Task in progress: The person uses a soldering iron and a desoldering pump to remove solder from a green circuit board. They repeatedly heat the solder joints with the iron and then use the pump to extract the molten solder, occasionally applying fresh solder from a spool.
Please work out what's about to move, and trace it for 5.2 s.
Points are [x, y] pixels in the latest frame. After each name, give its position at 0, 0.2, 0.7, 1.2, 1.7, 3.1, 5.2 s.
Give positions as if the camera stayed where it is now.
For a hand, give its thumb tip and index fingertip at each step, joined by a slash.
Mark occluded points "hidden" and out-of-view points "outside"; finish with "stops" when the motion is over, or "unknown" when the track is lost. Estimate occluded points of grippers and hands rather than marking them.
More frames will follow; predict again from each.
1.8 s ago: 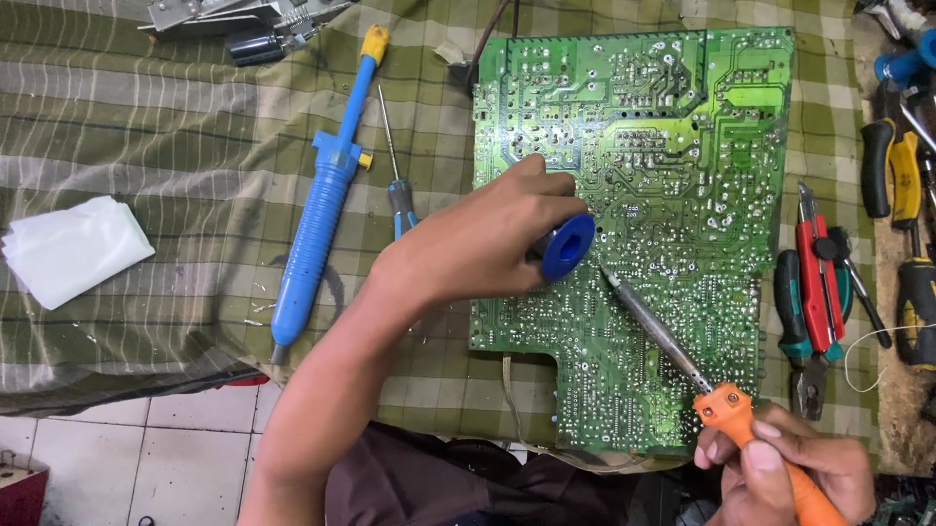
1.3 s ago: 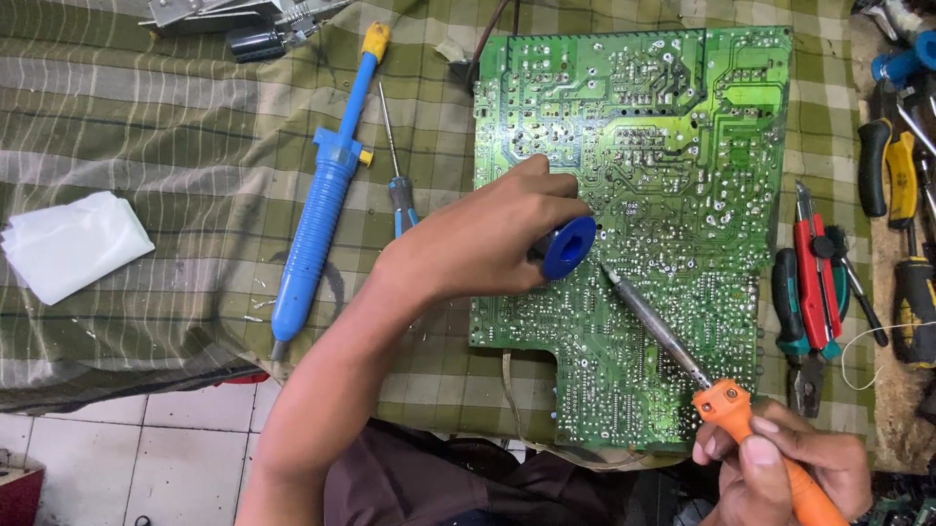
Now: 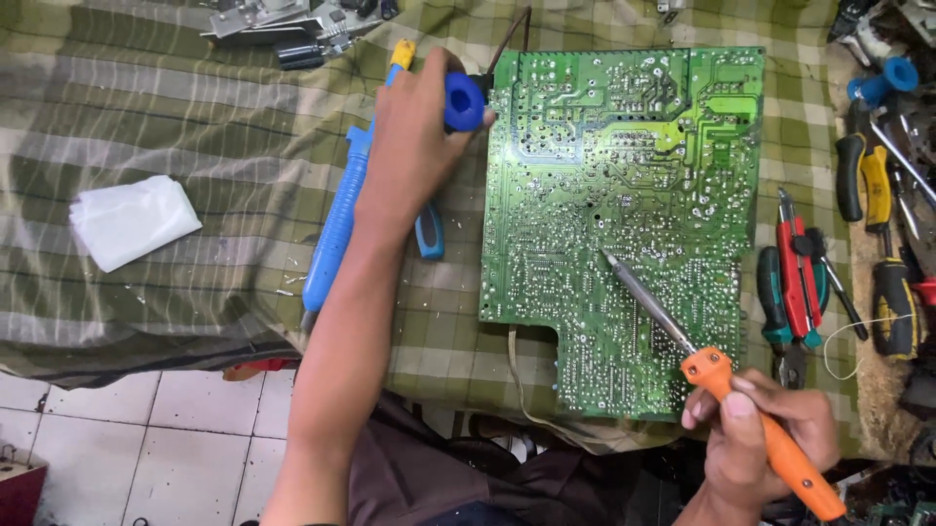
orange-handled soldering iron: [708, 368] [709, 372] [727, 389] [816, 410] outside [711, 370] outside
blue desoldering pump with yellow cap: [348, 184] [348, 184] [348, 184] [310, 185] outside [530, 65] outside
blue solder wire spool: [461, 104] [447, 111] [440, 130] stops
left hand: [490, 119]/[451, 85] [483, 127]/[442, 90] [411, 168]/[348, 127] [323, 207]/[309, 202] outside [485, 41]/[557, 102] [564, 524]/outside
right hand: [734, 395]/[749, 401] [736, 397]/[744, 408] [760, 413]/[770, 421] [835, 451]/[833, 429] outside [743, 399]/[743, 400] outside

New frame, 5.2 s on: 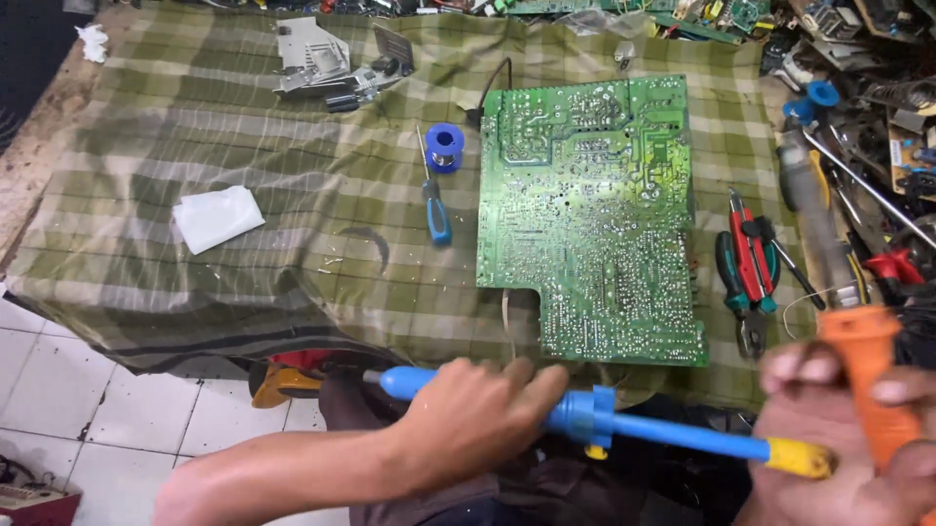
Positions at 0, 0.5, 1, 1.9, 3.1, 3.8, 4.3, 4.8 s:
orange-handled soldering iron: [858, 336] [727, 396] [926, 381] [657, 311] [653, 317] [667, 326] [654, 309] [719, 320]
blue desoldering pump with yellow cap: [548, 409] [552, 479] [576, 339] [496, 93] [500, 103] [498, 109] [503, 110] [443, 91]
left hand: [532, 391]/[531, 389] [552, 439]/[529, 469] [574, 361]/[563, 343] [459, 60]/[512, 97] [464, 70]/[512, 98] [451, 80]/[512, 104] [461, 88]/[518, 114] [433, 52]/[451, 77]
right hand: [919, 454]/[877, 394] [741, 492]/[742, 453] [877, 395]/[919, 416] [678, 324]/[685, 331] [676, 329]/[682, 338] [691, 339]/[691, 350] [672, 319]/[681, 333] [743, 344]/[750, 340]

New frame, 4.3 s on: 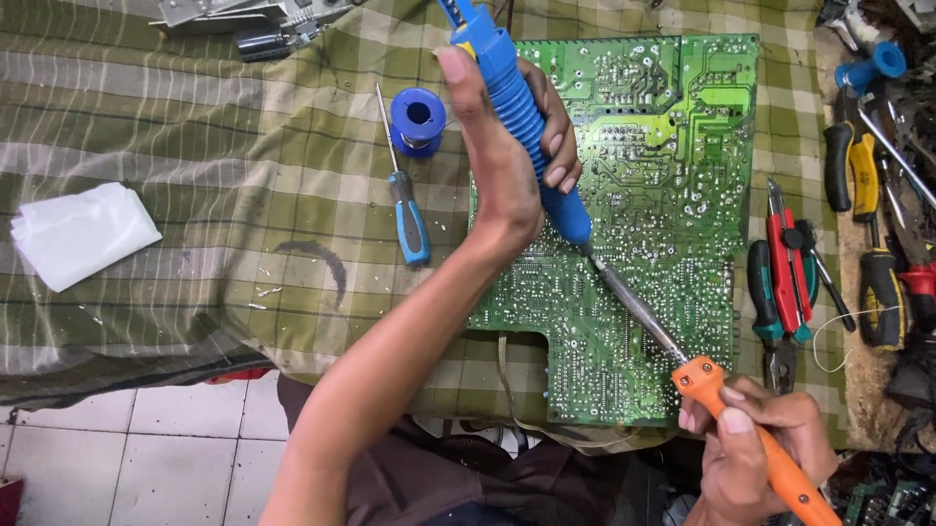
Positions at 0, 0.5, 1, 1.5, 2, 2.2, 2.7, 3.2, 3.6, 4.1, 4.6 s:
orange-handled soldering iron: [699, 380] [798, 421] [859, 486] outside [897, 507] outside [810, 232] [765, 268] [755, 259] [755, 258] [758, 265]
blue desoldering pump with yellow cap: [510, 95] [415, 62] [310, 166] [301, 185] stops
blue solder wire spool: [417, 123] [417, 123] [417, 123] [421, 125] [412, 197] [505, 267] [527, 192] [540, 224] [547, 228] stops
left hand: [450, 77]/[541, 116] [399, 12]/[431, 51] [348, 183]/[286, 156] [419, 160]/[412, 103] [445, 250]/[442, 170] [547, 327]/[541, 240] [555, 227]/[567, 185] [553, 242]/[555, 190] [556, 246]/[560, 197] [551, 251]/[559, 204] [549, 247]/[557, 198]
right hand: [726, 403]/[734, 415] [834, 466]/[838, 454] outside/[896, 524] outside outside outside [863, 230]/[871, 240] [824, 264]/[799, 256] [811, 250]/[797, 244] [806, 247]/[792, 246] [815, 259]/[793, 254]

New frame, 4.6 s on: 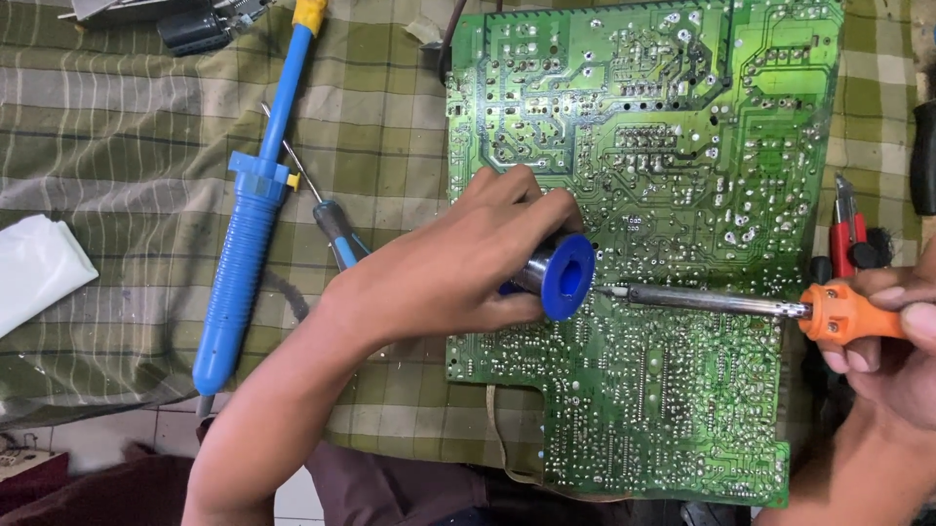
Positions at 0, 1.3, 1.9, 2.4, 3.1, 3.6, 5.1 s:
orange-handled soldering iron: [828, 313] [828, 313] [822, 308] [822, 309] [821, 311] [821, 314] outside
blue solder wire spool: [556, 275] [553, 261] [538, 240] [557, 268] [560, 266] [504, 167] [377, 130]
left hand: [550, 302]/[560, 247] [550, 288]/[559, 233] [532, 283]/[542, 217] [542, 309]/[564, 245] [547, 309]/[565, 244] [515, 218]/[504, 152] [320, 207]/[205, 161]
right hand: [912, 313]/[879, 303] [910, 318]/[884, 305] [903, 310]/[890, 299] [906, 311]/[892, 300] [904, 313]/[886, 301] [902, 319]/[885, 305] outside

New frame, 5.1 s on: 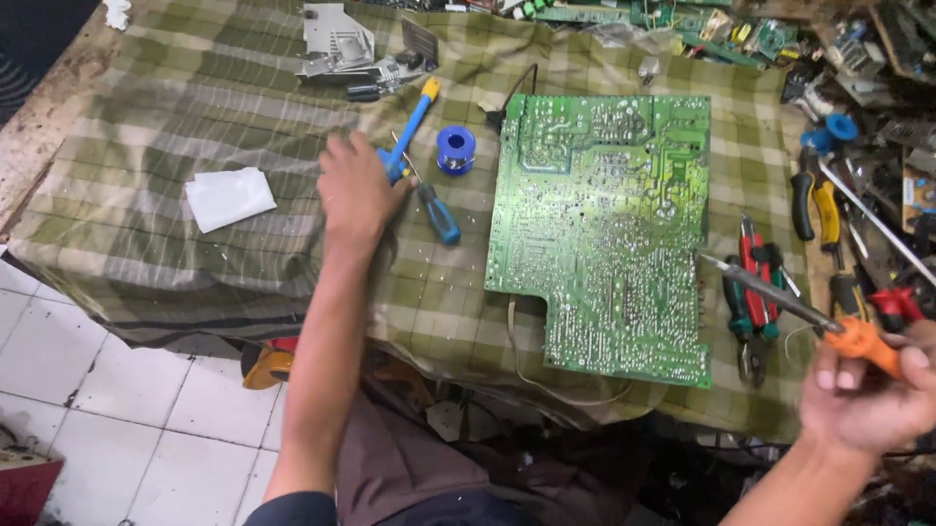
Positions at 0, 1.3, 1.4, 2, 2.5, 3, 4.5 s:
orange-handled soldering iron: [853, 338] [705, 237] [705, 239] [708, 238] [706, 239] [712, 250] [756, 237]
blue desoldering pump with yellow cap: [383, 172] [518, 56] [519, 56] [523, 67] [524, 69] [524, 69] [496, 59]
left hand: [418, 176]/[362, 140] [469, 52]/[537, 72] [468, 54]/[535, 71] [477, 68]/[542, 81] [478, 68]/[540, 82] [479, 71]/[541, 84] [496, 57]/[510, 63]
right hand: [899, 347]/[888, 355] [740, 231]/[743, 234] [742, 231]/[743, 238] [743, 228]/[747, 239] [742, 228]/[748, 235] [751, 246]/[750, 245] [791, 260]/[785, 250]

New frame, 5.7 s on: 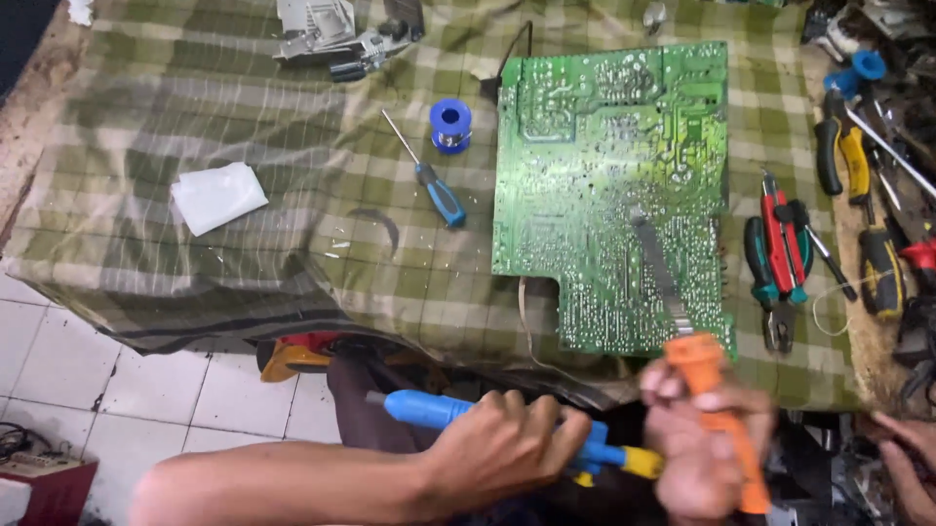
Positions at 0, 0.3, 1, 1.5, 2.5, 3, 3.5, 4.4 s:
orange-handled soldering iron: [695, 358] [872, 315] [656, 303] [655, 305] [641, 307] [636, 304] [645, 306] [783, 313]
blue desoldering pump with yellow cap: [534, 437] [567, 219] [516, 57] [508, 60] [511, 65] [508, 62] [517, 69] [468, 66]
left hand: [566, 418]/[553, 420] [602, 272]/[577, 233] [475, 29]/[536, 58] [466, 32]/[527, 58] [473, 39]/[531, 60] [468, 43]/[529, 62] [471, 48]/[534, 68] [524, 54]/[494, 63]
right hand: [728, 442]/[717, 399] [876, 372]/[856, 345] [674, 328]/[676, 325] [669, 328]/[675, 329] [656, 332]/[657, 322] [647, 326]/[648, 321] [658, 321]/[648, 339] [784, 356]/[782, 339]

